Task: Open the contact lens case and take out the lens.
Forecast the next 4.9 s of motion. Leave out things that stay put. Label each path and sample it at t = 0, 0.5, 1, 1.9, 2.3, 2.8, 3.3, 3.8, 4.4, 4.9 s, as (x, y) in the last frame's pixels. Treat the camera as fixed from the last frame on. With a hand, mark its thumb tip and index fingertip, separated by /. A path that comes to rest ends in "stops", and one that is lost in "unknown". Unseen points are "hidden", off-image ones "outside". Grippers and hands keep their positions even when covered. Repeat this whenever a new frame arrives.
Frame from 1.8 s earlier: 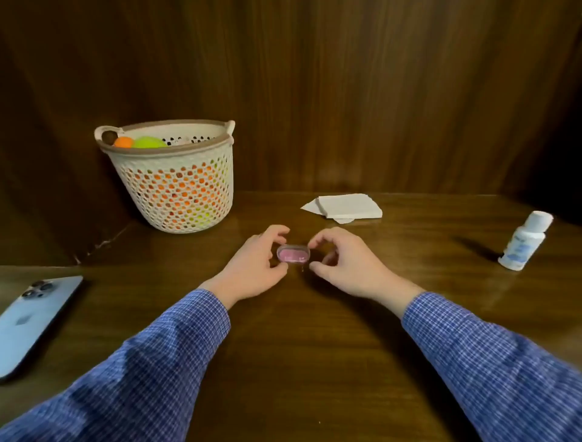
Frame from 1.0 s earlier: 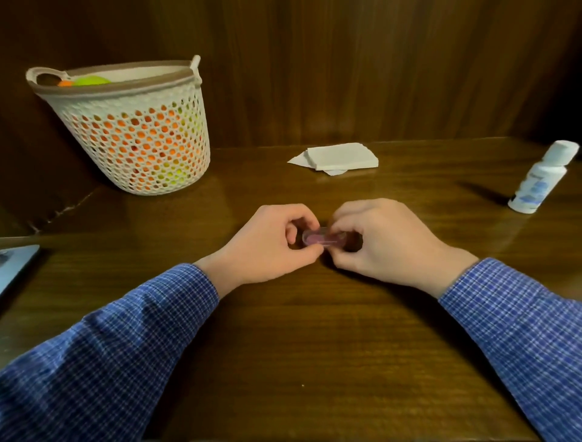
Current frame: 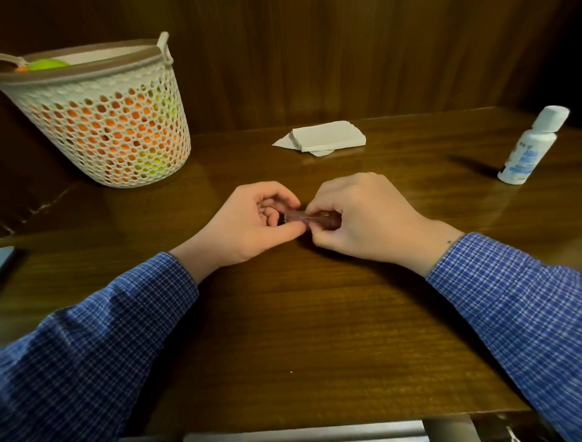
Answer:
clear plastic hinged box: (307, 218) (306, 225) (312, 225) (305, 214) (302, 211) (302, 208) (302, 207) (282, 203) (291, 207) (294, 210)
translucent two-well contact lens case: (307, 227) (306, 228) (311, 233) (306, 224) (304, 222) (302, 220) (302, 219) (317, 238) stops
pink round cap: (316, 226) (315, 228) (321, 234) (315, 223) (311, 222) (312, 221) (312, 219) (328, 238) stops
pink round cap: (298, 227) (297, 229) (302, 232) (297, 224) (295, 222) (293, 219) (293, 218) (307, 238) stops
left hand: (303, 226)/(303, 207) (303, 240)/(303, 199) (306, 241)/(295, 188) (305, 230)/(283, 183) (305, 227)/(280, 180) (299, 227)/(296, 200) (298, 229)/(298, 202) (283, 220)/(251, 165) (289, 221)/(280, 184) (282, 207)/(288, 207)
right hand: (301, 223)/(301, 220) (313, 233)/(312, 223) (325, 186)/(321, 202) (317, 190)/(314, 185) (303, 217)/(307, 217) (305, 218)/(308, 216) (307, 219)/(310, 212) (319, 232)/(318, 230) (310, 188)/(298, 175) (307, 204)/(298, 201)

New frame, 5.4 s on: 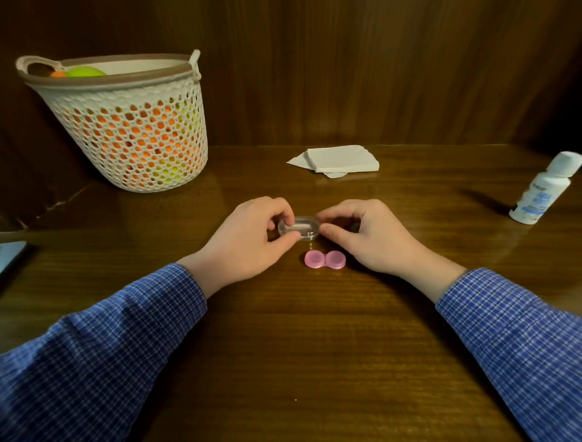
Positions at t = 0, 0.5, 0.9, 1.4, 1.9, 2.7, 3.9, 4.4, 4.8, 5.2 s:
clear plastic hinged box: (300, 228) (260, 206) stops
pink round cap: (315, 259) (315, 259) (314, 259) (318, 268) stops
left hand: (299, 234)/(298, 225) (260, 207)/(257, 197) (320, 265)/(327, 254) (319, 273)/(327, 260) (320, 273)/(329, 261) (322, 274)/(326, 264) stops
right hand: (320, 226)/(309, 214) (326, 224)/(317, 215) (327, 262)/(331, 251) (317, 280)/(323, 273) (320, 281)/(325, 273) (328, 275)/(317, 237) (324, 278)/(323, 238) (331, 277)/(328, 242) (330, 278)/(326, 244) (327, 282)/(323, 241)

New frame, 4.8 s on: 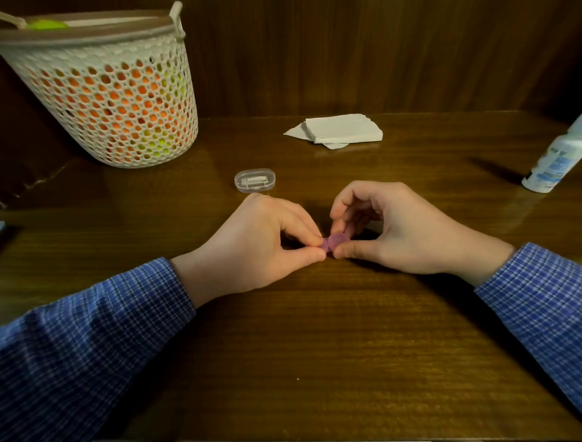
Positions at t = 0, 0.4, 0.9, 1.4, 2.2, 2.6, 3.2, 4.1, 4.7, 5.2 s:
pink round cap: (338, 242) (340, 242) (340, 243) (340, 243) (340, 243) (340, 243) (341, 226) (366, 196) hidden hidden
left hand: (324, 250)/(329, 241) (324, 249)/(330, 240) (322, 249)/(330, 240) (322, 250)/(330, 239) (323, 249)/(329, 240) (322, 250)/(330, 241) (322, 250)/(330, 240) (323, 251)/(331, 240) (325, 254)/(333, 218) (308, 247)/(327, 202)
right hand: (332, 253)/(328, 217) (329, 256)/(324, 213) (333, 256)/(321, 214) (336, 255)/(322, 216) (334, 251)/(323, 217) (331, 254)/(322, 219) (344, 232)/(325, 212) (358, 196)/(361, 176) (338, 261)/(323, 201) (338, 243)/(327, 202)

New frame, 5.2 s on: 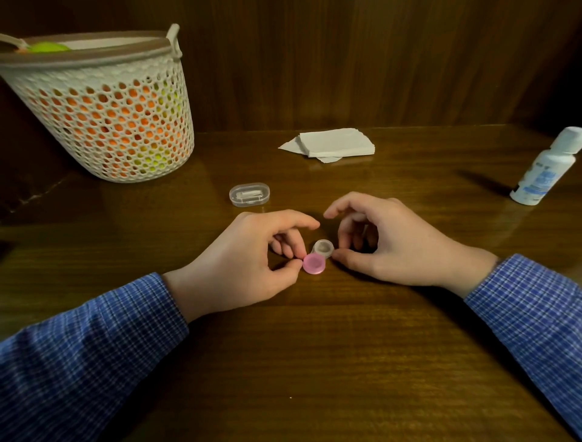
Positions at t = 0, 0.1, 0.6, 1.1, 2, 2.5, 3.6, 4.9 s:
pink round cap: (314, 263) (317, 264) (326, 260) (327, 256) stops
left hand: (301, 261)/(320, 217) (305, 260)/(319, 217) (321, 261)/(319, 205) (315, 261)/(315, 211) (316, 260)/(316, 231) stops
right hand: (331, 257)/(320, 216) (331, 255)/(319, 216) (313, 281)/(305, 217) (318, 268)/(311, 228) (315, 265)/(318, 258) (317, 265)/(314, 251) (321, 260)/(310, 221) (325, 260)/(312, 230)

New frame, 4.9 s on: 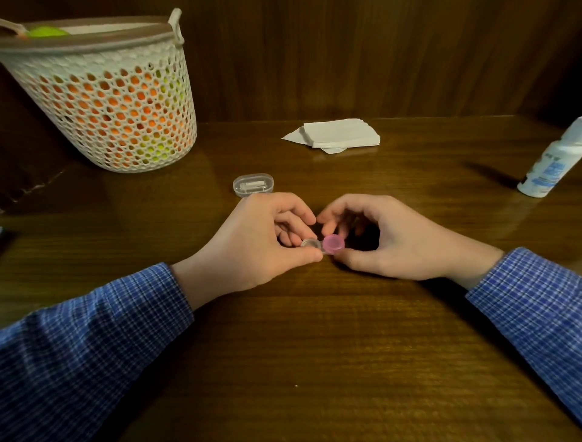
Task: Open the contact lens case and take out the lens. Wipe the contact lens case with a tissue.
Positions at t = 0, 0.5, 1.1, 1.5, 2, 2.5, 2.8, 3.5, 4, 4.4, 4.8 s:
pink round cap: (333, 243) (334, 243) (333, 243) (333, 242) (333, 242) (352, 189) (363, 181) (341, 202) stops
left hand: (321, 251)/(321, 221) (322, 251)/(321, 220) (322, 251)/(321, 221) (322, 251)/(321, 220) (322, 251)/(322, 221) (320, 252)/(318, 220) (321, 252)/(320, 220) (323, 251)/(323, 216) (325, 253)/(325, 215) (328, 259)/(331, 207) (317, 199)/(324, 181)
right hand: (330, 251)/(316, 220) (329, 252)/(316, 218) (325, 255)/(316, 215) (330, 249)/(316, 215) (330, 250)/(319, 217) (360, 197)/(342, 179) (358, 194)/(360, 176) (334, 203)/(337, 192) (348, 184)/(352, 169) (347, 148)/(345, 139) (330, 149)/(328, 147)

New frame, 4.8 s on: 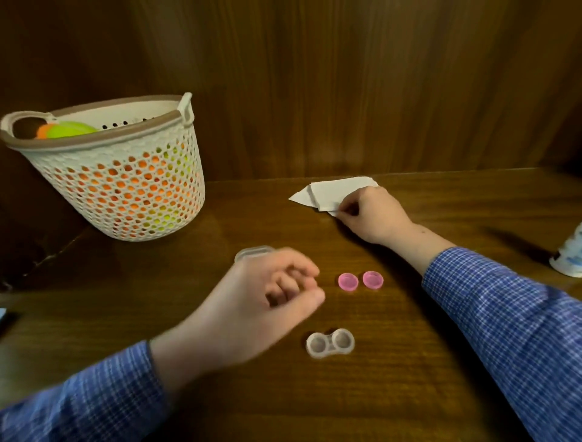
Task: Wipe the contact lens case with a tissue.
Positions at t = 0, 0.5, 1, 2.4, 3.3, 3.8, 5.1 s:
white tissue sheet: (338, 193) (343, 188) (343, 185) (345, 166) (354, 326) (331, 328) (322, 288)
left hand: (318, 295)/(325, 274) (306, 211)/(315, 193) (318, 206)/(321, 182) (305, 107)/(310, 124) (276, 276)/(273, 206) (251, 271)/(258, 292) (278, 266)/(302, 278)
right hand: (337, 211)/(336, 208) (330, 208)/(331, 209) (339, 196)/(338, 202) (370, 145)/(391, 123) (431, 287)/(419, 237) (396, 259)/(393, 288) (340, 263)/(329, 248)

